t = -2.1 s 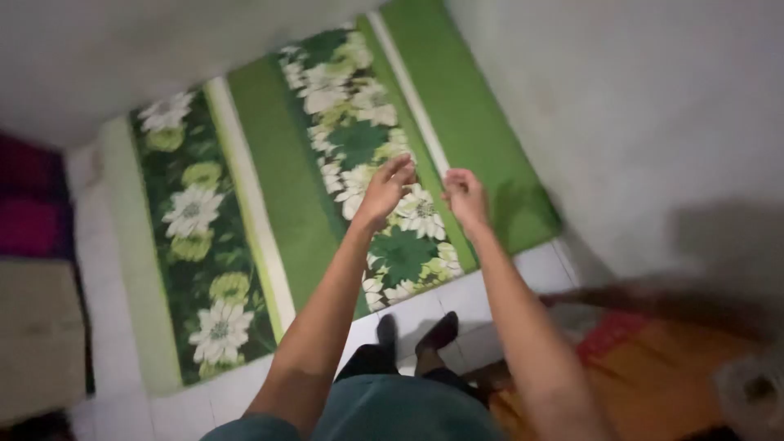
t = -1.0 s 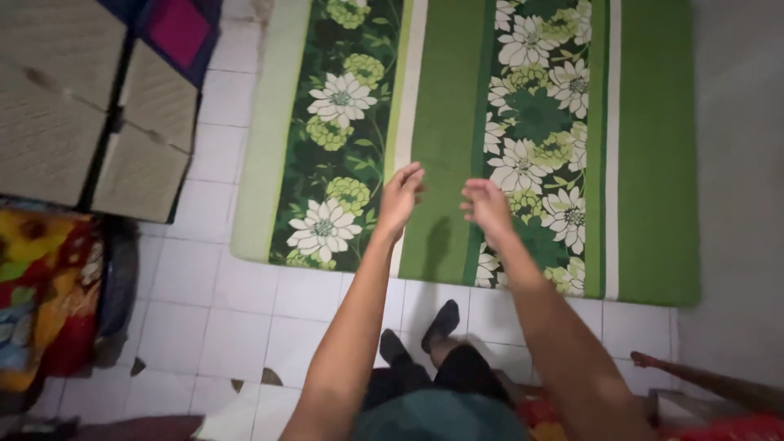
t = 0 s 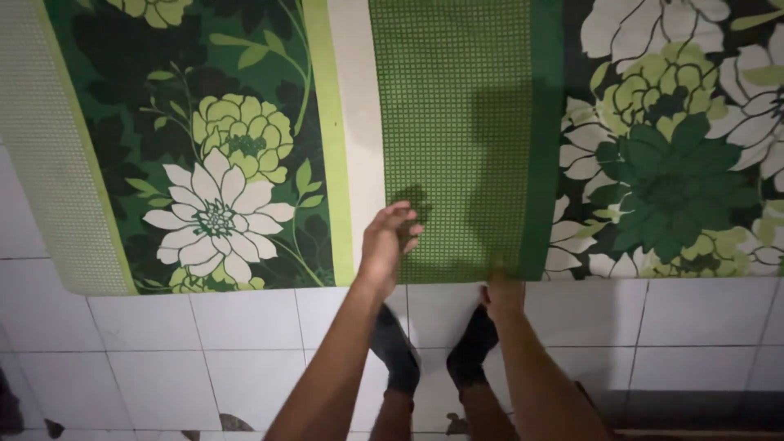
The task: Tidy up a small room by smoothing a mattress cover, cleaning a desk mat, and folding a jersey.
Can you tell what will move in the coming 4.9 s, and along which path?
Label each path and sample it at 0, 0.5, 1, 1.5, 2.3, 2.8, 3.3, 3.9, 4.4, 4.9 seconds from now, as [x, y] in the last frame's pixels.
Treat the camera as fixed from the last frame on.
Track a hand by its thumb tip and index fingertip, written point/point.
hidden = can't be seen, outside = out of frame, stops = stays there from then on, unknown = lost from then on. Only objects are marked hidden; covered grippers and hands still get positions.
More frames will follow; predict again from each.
green floral mattress: [447, 86] [449, 14] outside outside outside outside outside outside outside outside
left hand: [400, 214]/[407, 204] [418, 270]/[434, 280] [417, 244]/[425, 269] [479, 43]/[473, 70] outside outside outside outside outside outside
right hand: [499, 258]/[491, 268] [518, 267]/[509, 286] [575, 201]/[560, 215] outside outside outside outside outside outside outside

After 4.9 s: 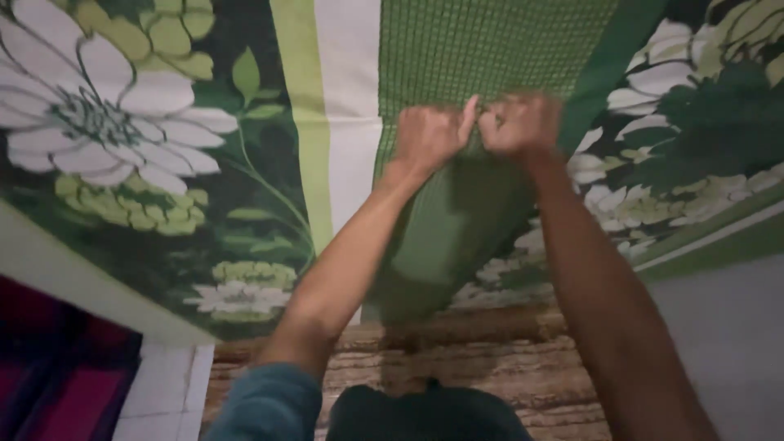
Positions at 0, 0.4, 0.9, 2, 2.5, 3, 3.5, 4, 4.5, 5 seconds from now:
green floral mattress: [447, 196] [441, 180] [449, 192] [291, 226] [38, 227] outside outside outside [531, 220] [531, 220]
left hand: [480, 102]/[455, 127] [448, 112]/[426, 126] [455, 112]/[432, 131] [38, 250]/[39, 246] outside outside outside outside outside outside
right hand: [490, 107]/[497, 118] [457, 111]/[466, 116] [462, 120]/[476, 127] [119, 215]/[105, 193] outside outside outside outside outside outside

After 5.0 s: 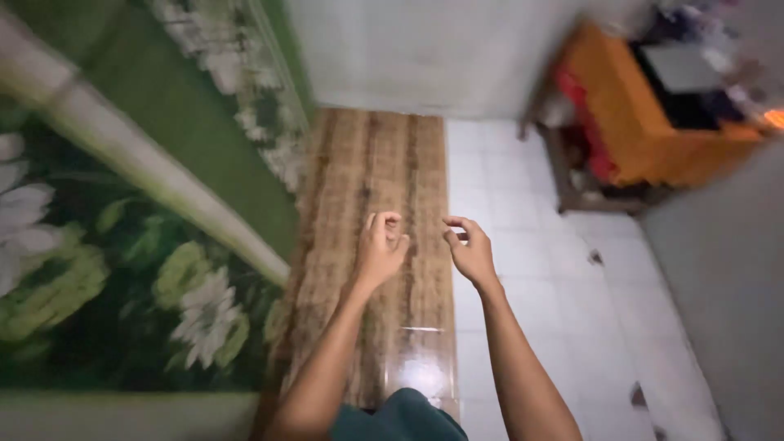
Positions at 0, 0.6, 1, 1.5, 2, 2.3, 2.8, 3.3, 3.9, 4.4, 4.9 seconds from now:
silver laptop: [680, 67] [680, 67] [680, 67] [680, 67] [680, 67] [680, 67] [680, 67] [680, 71] [688, 56] [700, 92] [686, 162]
left hand: [407, 235]/[398, 216] [548, 186]/[546, 172] [586, 122]/[586, 114] [624, 58]/[620, 56] [628, 28]/[627, 30] [648, 17]/[650, 19] [666, 24]/[663, 30] [672, 54]/[670, 51] [692, 40]/[685, 47] [721, 74]/[713, 87] [746, 142]/[736, 158]
right hand: [446, 233]/[447, 220] [593, 199]/[593, 194] [623, 143]/[617, 143] [660, 62]/[651, 65] [669, 42]/[665, 42] [687, 34]/[682, 37] [703, 69]/[699, 74] [695, 69]/[696, 90] [705, 48]/[703, 64] [695, 84]/[703, 106] [651, 162]/[640, 177]

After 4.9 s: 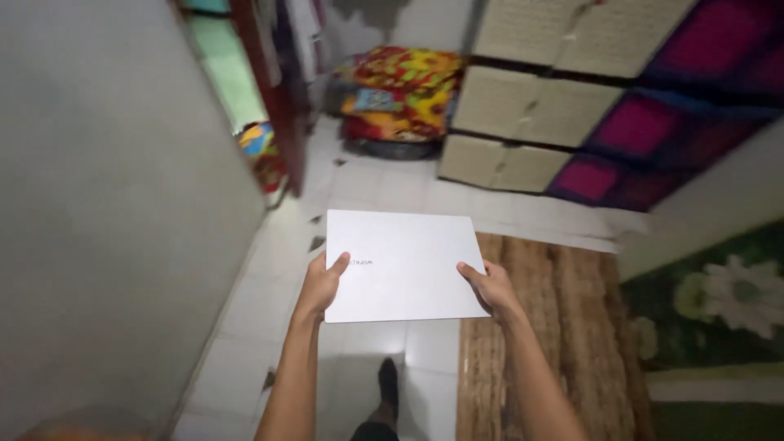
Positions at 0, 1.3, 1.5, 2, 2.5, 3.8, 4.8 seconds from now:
silver laptop: [404, 266] outside outside outside outside hidden hidden
left hand: [347, 254]/[352, 250] outside outside outside outside [488, 218]/[476, 225] outside
right hand: [460, 263]/[458, 264] outside outside outside outside [456, 185]/[442, 180] outside

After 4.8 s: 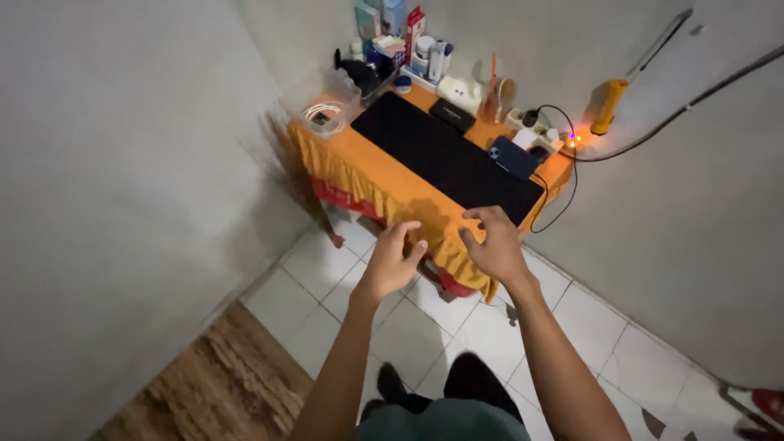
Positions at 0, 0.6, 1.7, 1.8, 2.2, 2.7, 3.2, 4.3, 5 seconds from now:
small cream brush: [506, 96] [506, 96] [515, 69] [476, 90] [409, 130] [427, 173] [441, 191] [534, 234] [463, 182]
left hand: [425, 244]/[418, 223] [451, 106]/[450, 95] [436, 79]/[441, 77] [431, 79]/[436, 72] [408, 126]/[408, 131] [408, 147]/[407, 144] [429, 159]/[434, 153] [448, 163]/[450, 162] [440, 158]/[443, 158]
right hand: [463, 229]/[468, 214] [469, 110]/[473, 108] [514, 50]/[521, 51] [480, 70]/[482, 74] [405, 119]/[406, 124] [420, 165]/[418, 178] [437, 186]/[435, 199] [525, 221]/[516, 238] [465, 172]/[466, 187]

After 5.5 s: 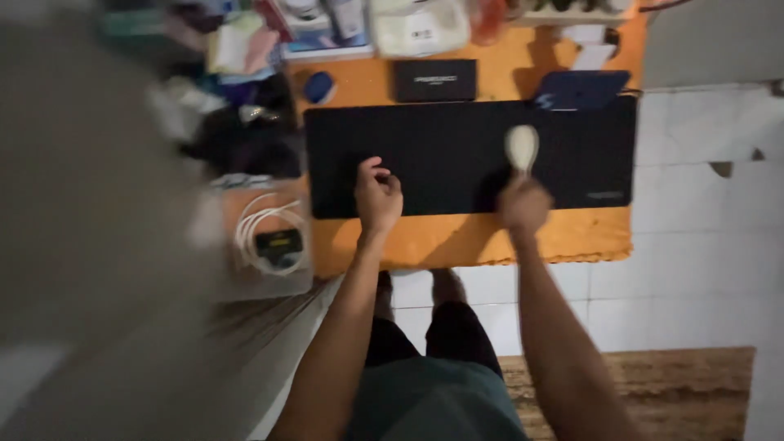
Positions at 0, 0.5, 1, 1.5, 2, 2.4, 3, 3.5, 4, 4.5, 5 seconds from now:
small cream brush: [522, 154] [465, 152] [396, 113] [347, 124] [469, 202] [421, 247] [513, 235] [625, 245] [635, 220] [645, 209] [630, 169]
left hand: [393, 177]/[380, 159] [345, 193]/[333, 176] [332, 193]/[323, 177] [291, 200]/[288, 189] [381, 191]/[380, 179] [437, 200]/[436, 188] [472, 222]/[473, 206] [497, 230]/[495, 227] [483, 198]/[485, 195] [454, 182]/[453, 168] [457, 179]/[449, 169]
right hand: [520, 172]/[519, 189] [454, 169]/[453, 174] [395, 137]/[403, 146] [359, 136]/[370, 143] [476, 229]/[484, 226] [429, 263]/[432, 258] [519, 259]/[520, 268] [620, 262]/[604, 274] [627, 239]/[614, 251] [637, 221]/[623, 239] [623, 185]/[616, 196]

